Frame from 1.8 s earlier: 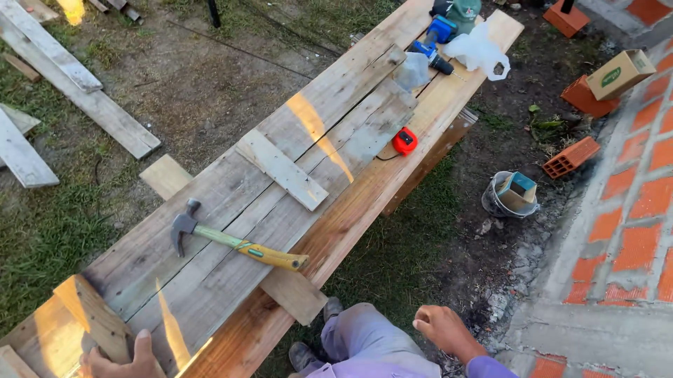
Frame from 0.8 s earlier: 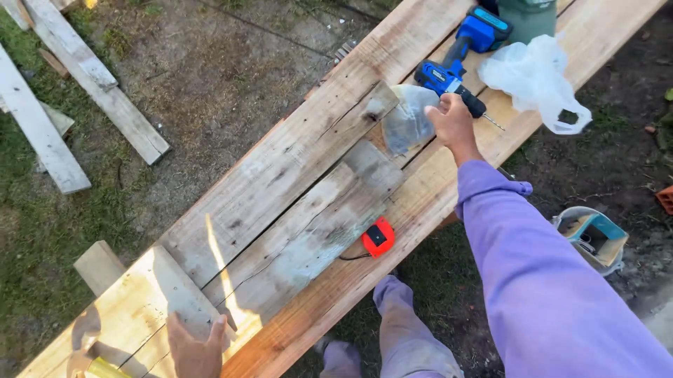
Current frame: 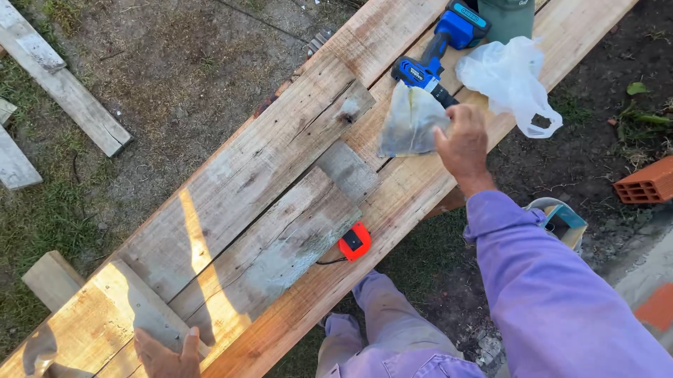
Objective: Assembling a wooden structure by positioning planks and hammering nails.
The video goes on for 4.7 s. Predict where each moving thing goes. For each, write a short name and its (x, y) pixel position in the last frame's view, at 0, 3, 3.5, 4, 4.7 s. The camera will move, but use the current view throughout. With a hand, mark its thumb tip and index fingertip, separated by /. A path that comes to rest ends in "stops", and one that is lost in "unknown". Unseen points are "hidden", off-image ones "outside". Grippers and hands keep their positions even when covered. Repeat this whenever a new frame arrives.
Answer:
small clear plastic bag of nails: (413, 122) hidden hidden (391, 142) (352, 241)
left hand: (194, 331)/(134, 330) (197, 324)/(141, 330) (199, 323)/(144, 330) (184, 330)/(122, 343) (269, 292)/(302, 291)

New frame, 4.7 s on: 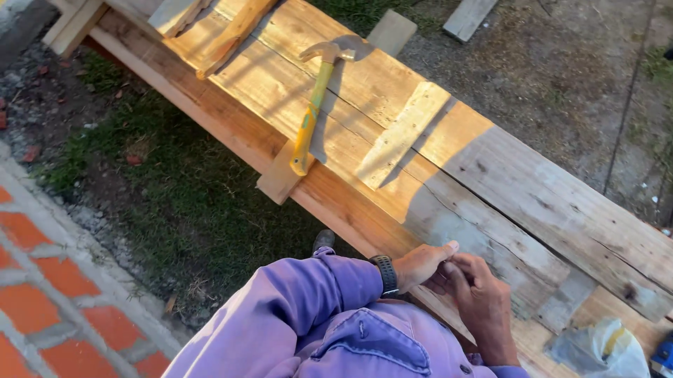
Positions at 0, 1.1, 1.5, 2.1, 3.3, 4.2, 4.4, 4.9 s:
claw hammer with yellow-green handle: (316, 103) (306, 96) (322, 105) (298, 63) (256, 49) outside outside outside
narrow tapered wood piece: (237, 34) (237, 34) (241, 19) (245, 16) (248, 24) stops
left hand: (456, 242)/(459, 273) (213, 53)/(217, 56) (225, 21)/(230, 19) (229, 23)/(236, 24) (222, 44)/(225, 42) (215, 34)/(216, 39) stops
right hand: (450, 268)/(453, 261) (270, 140)/(307, 127) (296, 146)/(324, 127) (276, 91)/(285, 93) (244, 64)/(248, 78) outside outside outside

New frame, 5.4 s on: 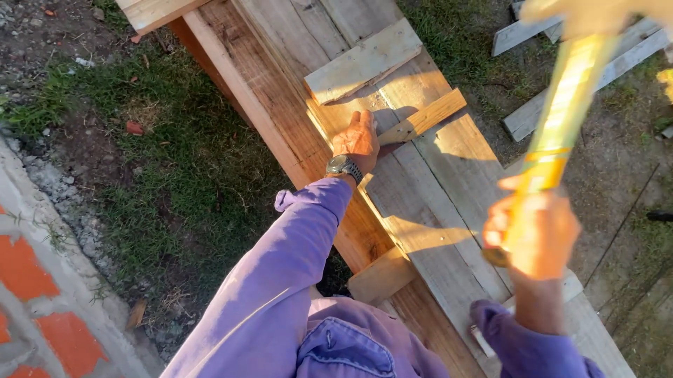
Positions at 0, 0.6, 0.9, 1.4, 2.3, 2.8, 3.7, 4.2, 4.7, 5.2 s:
claw hammer with yellow-green handle: (557, 131) (469, 162) (585, 224) (597, 176) (425, 231) (422, 230) (412, 228) (431, 193) (428, 193) (431, 204)
narrow tapered wood piece: (412, 125) (411, 127) (412, 125) (412, 124) (407, 129) (412, 126) (413, 125) (403, 131) (398, 130) (407, 127)
left hand: (373, 126)/(370, 126) (372, 125)/(368, 124) (371, 124)/(369, 122) (372, 122)/(369, 124) (357, 123)/(366, 111) (381, 147)/(383, 143) (376, 136)/(378, 135) (378, 138)/(378, 135) (376, 138)/(379, 136) (346, 161)/(340, 176)
right hand: (539, 189)/(505, 187) (470, 204)/(448, 213) (498, 217)/(480, 210) (546, 210)/(497, 219) (420, 260)/(406, 275) (416, 260)/(407, 276) (401, 263)/(402, 277) (427, 239)/(416, 241) (420, 231)/(409, 236) (436, 244)/(420, 252)

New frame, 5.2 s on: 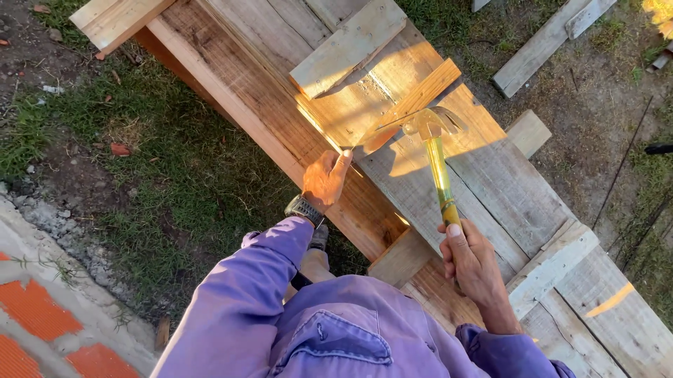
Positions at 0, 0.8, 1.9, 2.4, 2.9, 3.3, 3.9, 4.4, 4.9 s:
claw hammer with yellow-green handle: (442, 184) (536, 130) (503, 115) (416, 162) (406, 183) (585, 217) (423, 180) (473, 33) (404, 50)
left hand: (348, 152)/(342, 167) (348, 150)/(346, 170) (348, 152)/(343, 171) (346, 149)/(343, 166) (346, 147)/(343, 168) (260, 247)/(231, 274) (270, 134)/(257, 120) (343, 87)/(296, 38) (344, 99)/(294, 36)
right hand: (453, 223)/(438, 233) (525, 207)/(490, 200) (498, 181)/(468, 184) (432, 196)/(420, 209) (413, 209)/(410, 233) (590, 255)/(527, 222) (432, 207)/(421, 219) (467, 45)/(439, 60) (424, 78)/(414, 97)

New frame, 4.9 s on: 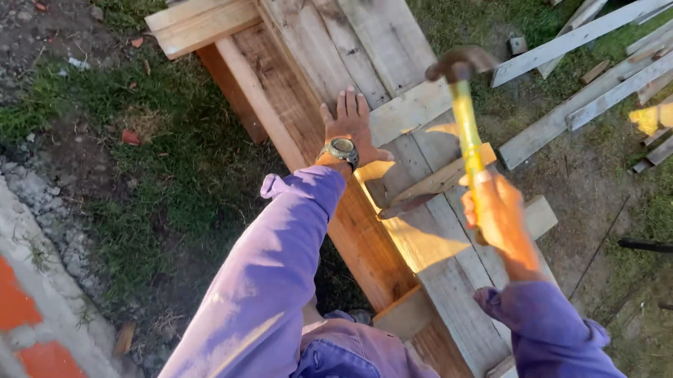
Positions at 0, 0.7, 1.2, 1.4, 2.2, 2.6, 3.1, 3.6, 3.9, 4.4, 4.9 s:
claw hammer with yellow-green handle: (470, 142) (454, 162) (441, 208) (443, 207) (417, 200) (397, 190) (380, 177) (385, 172) (368, 151) (440, 136) (361, 156)
left hand: (389, 159)/(360, 95) (388, 162)/(362, 94) (385, 160)/(363, 94) (386, 152)/(361, 98) (383, 160)/(371, 102) (350, 128)/(368, 99) (355, 118)/(401, 72) (351, 117)/(410, 82) (349, 115)/(409, 79) stops
right hand: (485, 172)/(468, 183) (450, 193)/(449, 206) (445, 231)/(428, 238) (442, 234)/(437, 249) (406, 232)/(403, 237) (374, 211)/(366, 218) (358, 186)/(349, 195) (363, 182)/(350, 193) (342, 165)/(333, 171) (406, 127)/(401, 134) (336, 165)/(327, 180)

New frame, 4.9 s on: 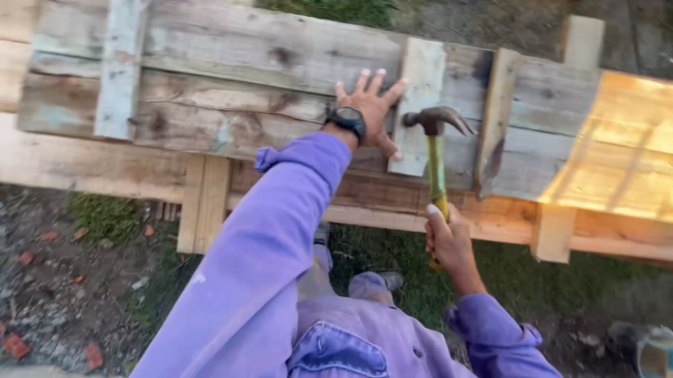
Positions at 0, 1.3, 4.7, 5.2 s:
claw hammer with yellow-green handle: (437, 178) (489, 297) hidden hidden
left hand: (395, 161)/(405, 81) (414, 153)/(421, 77) outside outside
right hand: (430, 206)/(434, 222) (468, 309)/(476, 324) unknown

